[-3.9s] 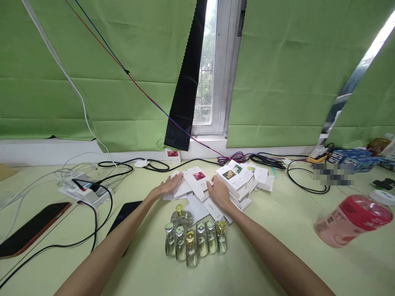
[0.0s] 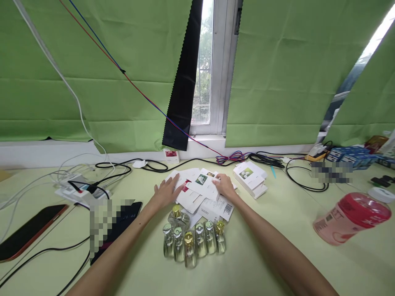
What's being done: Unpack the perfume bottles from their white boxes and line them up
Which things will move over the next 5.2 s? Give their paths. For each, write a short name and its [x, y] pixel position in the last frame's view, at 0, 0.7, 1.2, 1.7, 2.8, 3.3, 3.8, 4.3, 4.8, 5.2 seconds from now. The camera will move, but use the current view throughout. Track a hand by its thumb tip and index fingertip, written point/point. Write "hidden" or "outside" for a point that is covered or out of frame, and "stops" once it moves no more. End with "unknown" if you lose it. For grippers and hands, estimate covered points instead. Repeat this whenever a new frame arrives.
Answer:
white box with red picture: [189, 198] [190, 201] [191, 200] [190, 201] [200, 196] [200, 196] [197, 190] [193, 189] stops
white box with dark green picture: [205, 186] [205, 188] [205, 188] [205, 188] [214, 186] [213, 175] stops
white box with brown picture: [213, 178] [213, 178] [213, 178] [213, 178] [222, 176] hidden hidden hidden hidden hidden
white box with lime green picture: [250, 176] [250, 176] [248, 183] [246, 185] [242, 185] [243, 181] [244, 178] stops
white box with barcode: [217, 208] [217, 208] [217, 208] [217, 208] [217, 208] [217, 208] [223, 203] [223, 203] [229, 211] [229, 211]
left hand: [184, 186]/[178, 174] [177, 192]/[195, 186] [177, 193]/[195, 186] [178, 193]/[195, 186] [190, 191]/[204, 186] [192, 183]/[203, 174] [178, 167]/[180, 168] [179, 175]/[179, 176] [165, 185]/[173, 189] [168, 234]/[176, 209]
right hand: [214, 180]/[214, 180] [228, 171]/[231, 165] [245, 176]/[254, 168] [241, 177]/[246, 172] [237, 178]/[239, 179] [230, 178]/[230, 170] [224, 221]/[221, 189] [223, 213]/[221, 187] [234, 214]/[228, 199] [214, 237]/[207, 225]

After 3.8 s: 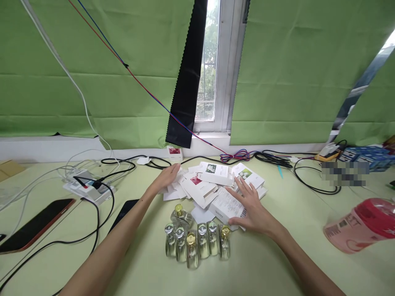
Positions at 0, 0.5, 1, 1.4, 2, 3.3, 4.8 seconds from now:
white box with barcode: [228, 205] [228, 203] [234, 212] stops
left hand: [182, 164]/[183, 166] [183, 173]/[182, 173] [167, 183]/[176, 187] [170, 233]/[178, 207] [189, 238]/[183, 213] [191, 243]/[186, 210] [182, 238]/[182, 211]
right hand: [228, 221]/[225, 188] [227, 213]/[225, 186] [238, 215]/[233, 199] [217, 239]/[210, 225] [179, 217]/[184, 210] [198, 208]/[200, 205] [194, 206]/[196, 200]

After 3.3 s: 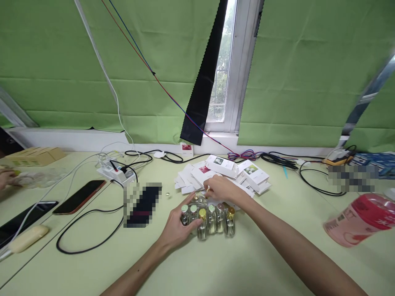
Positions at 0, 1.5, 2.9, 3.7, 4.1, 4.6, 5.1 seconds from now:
left hand: [200, 218]/[196, 193] [193, 213]/[193, 194] [198, 215]/[198, 212] [204, 222]/[203, 208] [206, 223]/[205, 215] [206, 222]/[205, 210] [214, 225]/[211, 213]
right hand: [207, 192]/[208, 191] [203, 191]/[205, 186] [201, 191]/[201, 191] [202, 221]/[203, 216] [203, 210]/[205, 212] [207, 194]/[209, 193] [210, 213]/[216, 213]

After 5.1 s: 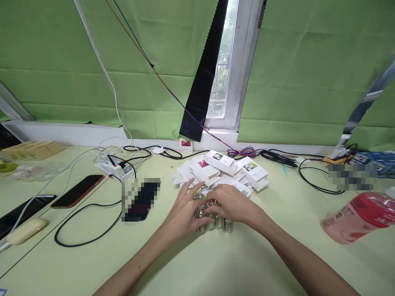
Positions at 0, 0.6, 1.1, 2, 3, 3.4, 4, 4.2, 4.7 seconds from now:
glass perfume bottle: [210, 217] [210, 217] [210, 217] hidden hidden hidden hidden hidden [210, 229]
left hand: [211, 221]/[209, 209] [213, 221]/[212, 208] [214, 218]/[212, 208] [209, 216]/[210, 211] [209, 217]/[209, 213] [209, 217]/[208, 215] [213, 219]/[212, 214] [212, 222]/[212, 215] [206, 248]/[203, 238]
right hand: [208, 209]/[213, 209] [212, 190]/[209, 193] [208, 194]/[208, 196] [213, 211]/[214, 214] [213, 211]/[215, 217] [211, 211]/[216, 216] [212, 211]/[214, 214] [211, 213]/[214, 216] [210, 221]/[215, 228]

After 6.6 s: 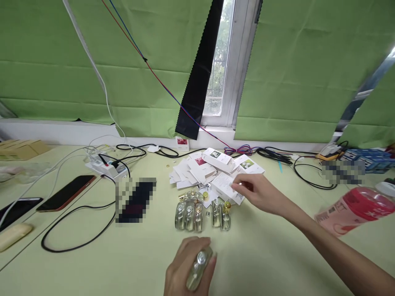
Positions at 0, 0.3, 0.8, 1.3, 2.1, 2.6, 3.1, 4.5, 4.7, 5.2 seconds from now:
glass perfume bottle: [199, 268] [206, 250] [209, 246] [209, 246] [209, 236] [207, 225] [209, 218] stops
pale green bottle cap: hidden hidden hidden hidden hidden hidden hidden [217, 207] [215, 193] [211, 187]
left hand: [213, 251]/[211, 240] [213, 243]/[211, 229] [214, 238]/[211, 229] [216, 241]/[210, 229] [212, 245]/[205, 234] [210, 234]/[203, 224] [211, 228]/[206, 236] [223, 218]/[220, 218] [223, 220]/[219, 216] [222, 222]/[220, 222]
right hand: [231, 185]/[237, 194] [209, 189]/[214, 190] [207, 184]/[211, 190] [208, 183]/[210, 190] [208, 191]/[209, 197] [214, 201]/[210, 204] [217, 211]/[210, 209] [223, 207]/[221, 216] [217, 193]/[214, 192] [211, 183]/[216, 191]

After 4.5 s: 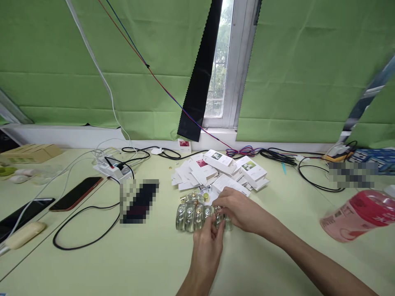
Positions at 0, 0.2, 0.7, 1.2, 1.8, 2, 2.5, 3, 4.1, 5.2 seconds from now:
pale green bottle cap: [217, 209] [216, 194] [212, 189] hidden hidden hidden hidden hidden hidden hidden
gold bottle cap: [228, 207] [228, 207] [228, 207] [230, 208] [231, 209] [230, 201] [222, 200] stops
left hand: [224, 220]/[221, 220] [224, 222]/[220, 218] [223, 224]/[221, 224] [231, 226]/[228, 216] [233, 222]/[232, 227] [234, 221]/[231, 226] [233, 223]/[231, 226] [233, 222]/[232, 222] [235, 222]/[232, 218] [169, 185]/[166, 190]
right hand: [223, 209]/[222, 218] [217, 195]/[214, 194] [212, 185]/[217, 193] [225, 212]/[236, 217] [229, 214]/[238, 221] [231, 201]/[233, 208] [218, 187]/[217, 190] [230, 213]/[233, 216] [233, 186]/[234, 200] [209, 183]/[223, 192]

